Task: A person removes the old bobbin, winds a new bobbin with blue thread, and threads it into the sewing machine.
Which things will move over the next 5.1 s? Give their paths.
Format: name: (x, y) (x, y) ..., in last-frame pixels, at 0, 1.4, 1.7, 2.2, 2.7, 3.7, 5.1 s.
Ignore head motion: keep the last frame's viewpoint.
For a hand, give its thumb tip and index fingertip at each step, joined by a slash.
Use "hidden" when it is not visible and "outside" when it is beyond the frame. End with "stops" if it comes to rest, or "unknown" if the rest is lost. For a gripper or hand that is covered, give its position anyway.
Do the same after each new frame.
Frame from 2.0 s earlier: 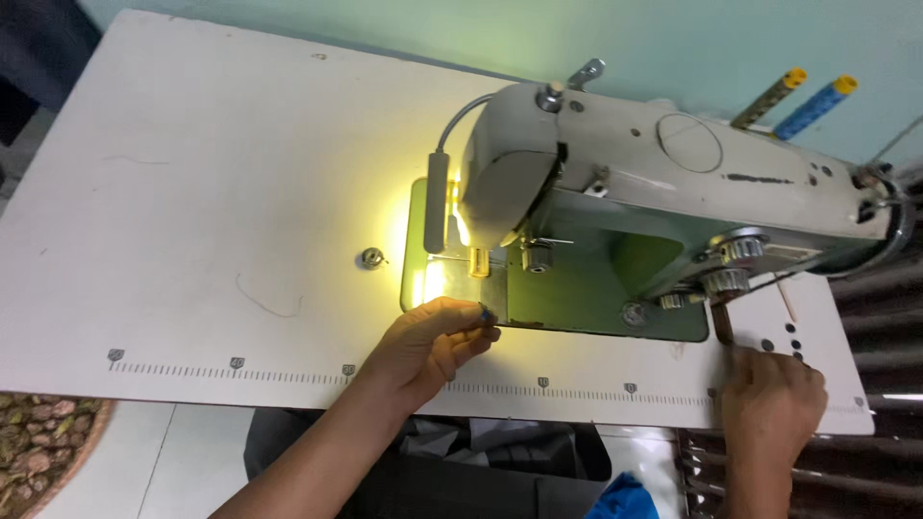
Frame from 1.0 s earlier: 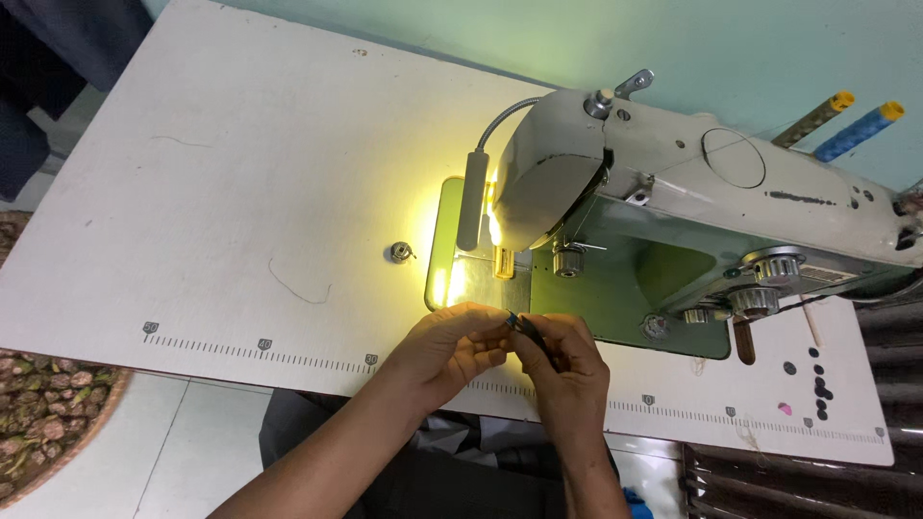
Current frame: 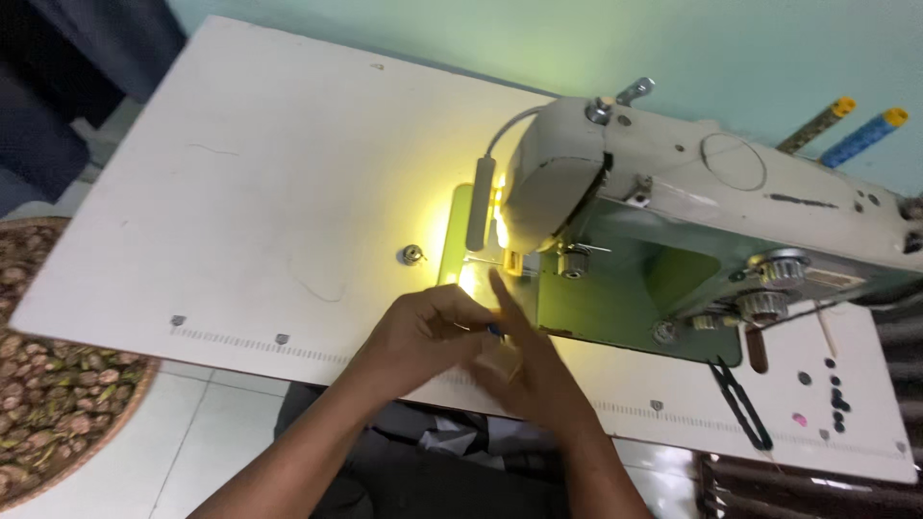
small metal bobbin with blue thread: (496, 330) (484, 315) (442, 280) (453, 291) (488, 323) (500, 349) (505, 373)
left hand: (487, 343)/(495, 331) (480, 325)/(485, 316) (430, 300)/(429, 282) (446, 307)/(442, 297) (484, 342)/(486, 317) (494, 358)/(507, 347) (501, 386)/(512, 369)
right hand: (469, 368)/(493, 282) (519, 345)/(510, 325) (416, 383)/(461, 328) (266, 463)/(196, 450) (474, 351)/(474, 307) (519, 389)/(512, 404) (523, 357)/(512, 356)

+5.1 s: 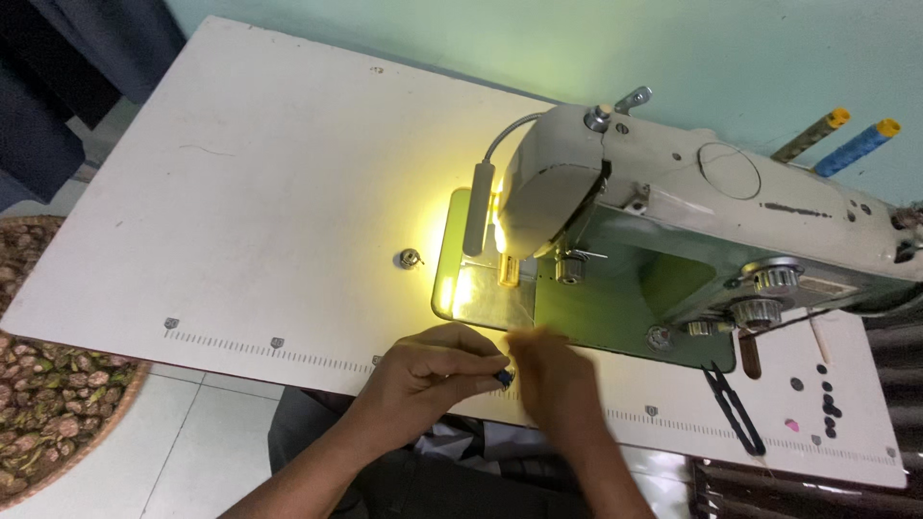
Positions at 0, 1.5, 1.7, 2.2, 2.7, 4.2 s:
small metal bobbin with blue thread: (503, 378) (489, 369) (484, 357) (502, 374) (490, 365) (492, 319)
left hand: (499, 390)/(510, 373) (483, 385)/(494, 363) (479, 370)/(492, 353) (491, 385)/(505, 372) (480, 378)/(495, 364) (487, 334)/(498, 316)
right hand: (521, 360)/(510, 359) (506, 359)/(497, 352) (507, 393)/(490, 407) (526, 338)/(519, 337) (474, 422)/(469, 430) (497, 399)/(482, 398)

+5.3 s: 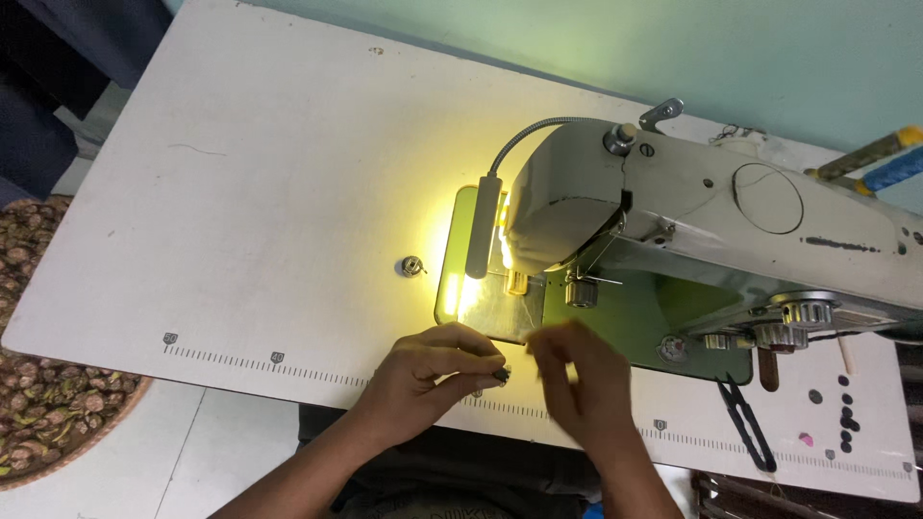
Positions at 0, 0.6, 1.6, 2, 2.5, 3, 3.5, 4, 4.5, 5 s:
right hand: (542, 351)/(529, 355) (508, 402)/(495, 414) (482, 429)/(483, 441) (529, 416)/(499, 427) (536, 329)/(523, 339) (505, 428)/(478, 410) (550, 364)/(535, 383) (516, 365)/(500, 366) (492, 441)/(489, 453) (548, 357)/(531, 369)

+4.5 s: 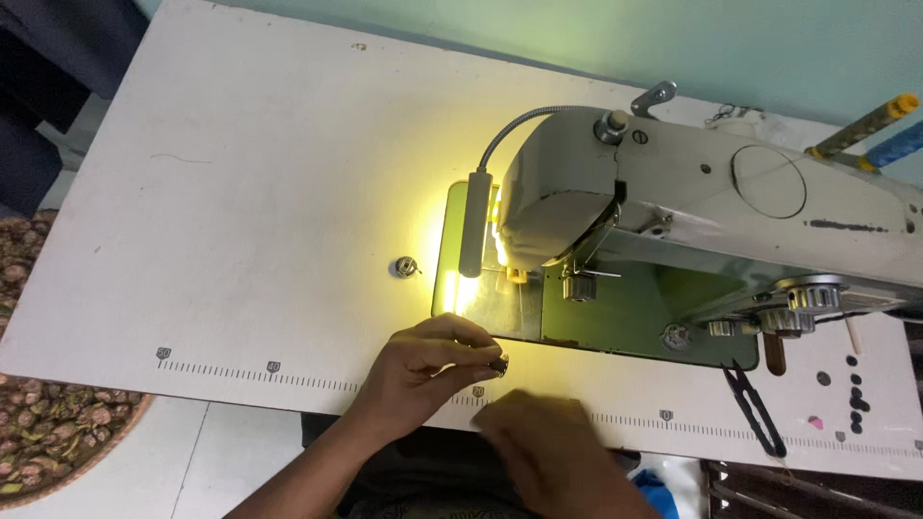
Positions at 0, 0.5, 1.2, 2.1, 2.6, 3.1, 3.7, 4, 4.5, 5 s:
right hand: (494, 439)/(492, 451) (547, 350)/(530, 363) (502, 452)/(499, 457) (523, 333)/(519, 333) (471, 426)/(467, 428) (527, 386)/(505, 387) (484, 404)/(483, 407) (513, 357)/(499, 354) (494, 426)/(472, 426) (540, 355)/(521, 358)

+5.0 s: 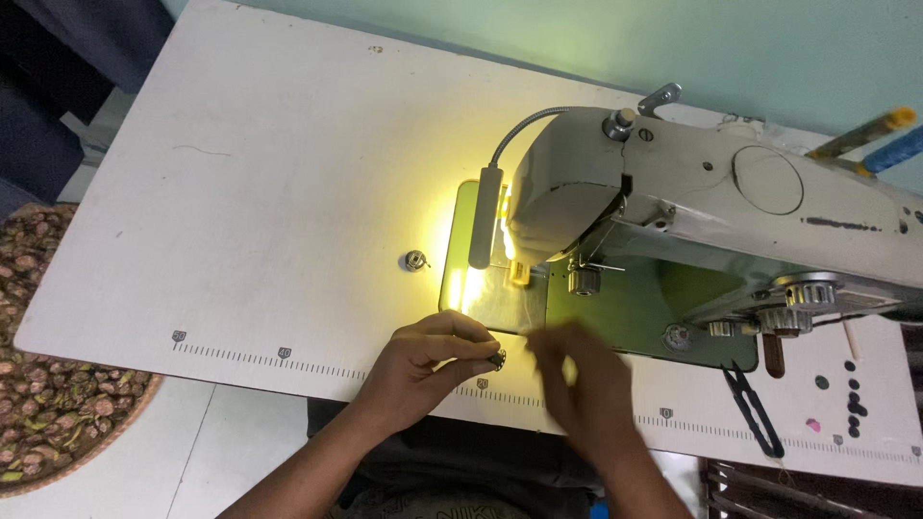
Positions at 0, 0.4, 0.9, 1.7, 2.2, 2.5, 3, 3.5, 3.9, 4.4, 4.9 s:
right hand: (548, 352)/(530, 354) (533, 336)/(524, 344) (496, 411)/(487, 416) (474, 429)/(478, 439) (552, 354)/(538, 369) (517, 411)/(492, 411) (538, 323)/(528, 325) (490, 391)/(477, 387) (495, 398)/(484, 391) (519, 391)/(500, 391) (534, 327)/(522, 326)

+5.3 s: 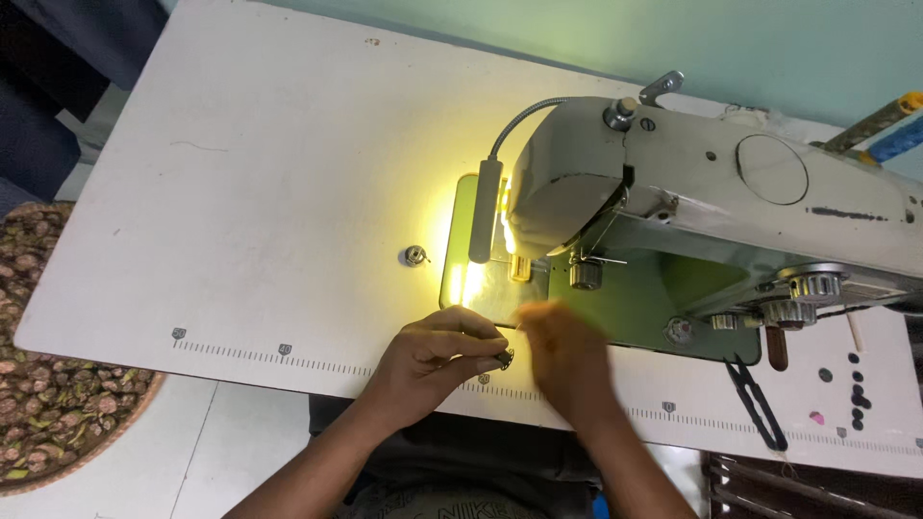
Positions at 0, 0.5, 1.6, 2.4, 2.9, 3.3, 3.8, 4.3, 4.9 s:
right hand: (531, 330)/(519, 331) (479, 403)/(473, 412) (483, 401)/(474, 408) (511, 412)/(498, 408) (538, 323)/(527, 331) (524, 336)/(513, 336) (482, 421)/(483, 436) (563, 354)/(538, 357) (498, 416)/(486, 423)

